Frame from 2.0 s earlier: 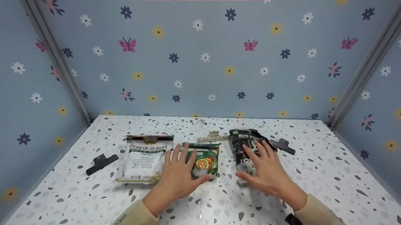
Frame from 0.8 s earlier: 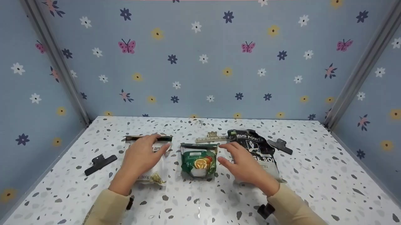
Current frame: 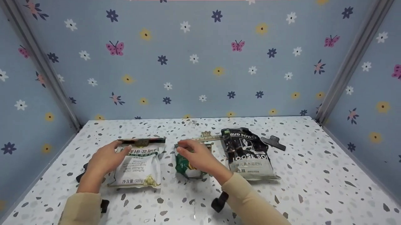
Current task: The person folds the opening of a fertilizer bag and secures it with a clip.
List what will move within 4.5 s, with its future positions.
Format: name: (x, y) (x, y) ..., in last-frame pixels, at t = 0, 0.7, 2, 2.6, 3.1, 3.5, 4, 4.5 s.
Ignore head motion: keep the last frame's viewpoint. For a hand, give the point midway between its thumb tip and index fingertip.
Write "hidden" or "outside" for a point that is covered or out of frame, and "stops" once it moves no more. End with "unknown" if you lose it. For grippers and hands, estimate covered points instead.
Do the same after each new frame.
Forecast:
white fertilizer bag: (139, 164) (139, 164) (138, 164) (136, 164) (133, 165) (132, 165) (131, 164) (132, 160)
left hand: (123, 141) (120, 142) (115, 143) (109, 139) (106, 134) (104, 134) (100, 131) (100, 129)
right hand: (173, 142) (158, 140) (155, 144) (157, 142) (150, 143) (147, 146) (147, 147) (148, 142)

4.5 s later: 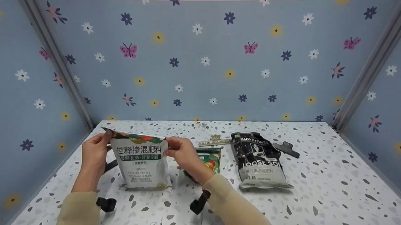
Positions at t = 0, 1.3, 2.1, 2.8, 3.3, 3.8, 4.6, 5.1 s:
left hand: (111, 130) (117, 133) stops
right hand: (157, 144) (159, 142) (161, 141) (158, 132) (136, 127) (132, 132) (139, 137) (148, 135)

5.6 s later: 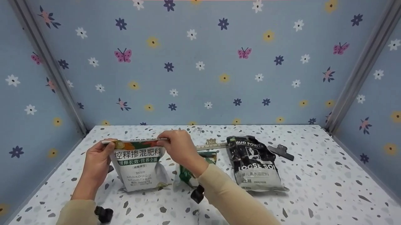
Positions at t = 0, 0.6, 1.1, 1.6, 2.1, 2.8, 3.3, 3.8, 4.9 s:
black bag clip: (110, 169) (110, 169) (110, 169) (110, 169) (110, 169) (110, 169) (110, 169) (102, 173) (102, 176)
left hand: (113, 138) (113, 139) (113, 137) (113, 136) (113, 138) (100, 137) (99, 154) (96, 165) (99, 167)

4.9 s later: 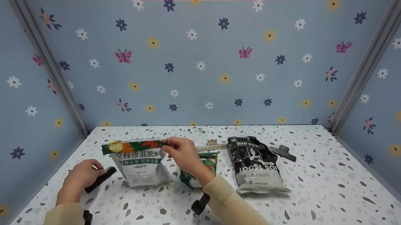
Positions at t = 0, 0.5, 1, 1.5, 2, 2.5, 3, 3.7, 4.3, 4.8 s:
black bag clip: (100, 178) (99, 170) (97, 165) (94, 148) (117, 131) (137, 135) (140, 140) (140, 143) (143, 143) (139, 141)
left hand: (99, 168) (98, 160) (97, 155) (91, 137) (113, 124) (132, 128) (137, 134) (139, 137) (135, 137) (117, 140)

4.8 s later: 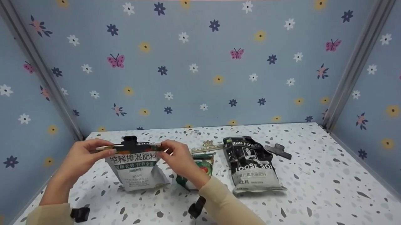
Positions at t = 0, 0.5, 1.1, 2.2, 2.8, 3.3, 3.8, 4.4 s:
black bag clip: (130, 146) (131, 145) (134, 142) (138, 136) (136, 137) (139, 139) (143, 148) (143, 150)
left hand: (112, 145) (116, 151) (118, 153) (118, 152) (111, 152) (111, 153) (113, 157) (114, 158)
right hand: (152, 149) (153, 149) (152, 156) (154, 152) (146, 160) (144, 164) (143, 170) (143, 171)

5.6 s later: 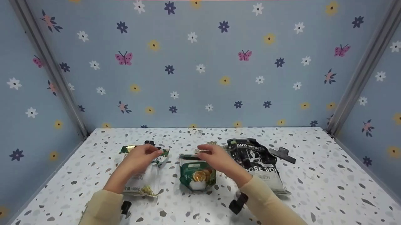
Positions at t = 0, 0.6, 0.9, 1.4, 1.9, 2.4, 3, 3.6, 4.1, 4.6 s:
green fertilizer pouch with fruit picture: (198, 173) (198, 173) (198, 173) (198, 173) (198, 171) (198, 171) (200, 169) (201, 167) (202, 159) (202, 159)
left hand: (156, 148) (184, 148) (181, 147) (182, 148) (176, 143) (179, 141) stops
right hand: (192, 147) (211, 145) (211, 150) (211, 150) (213, 147) (214, 144) (215, 142) (217, 142) stops

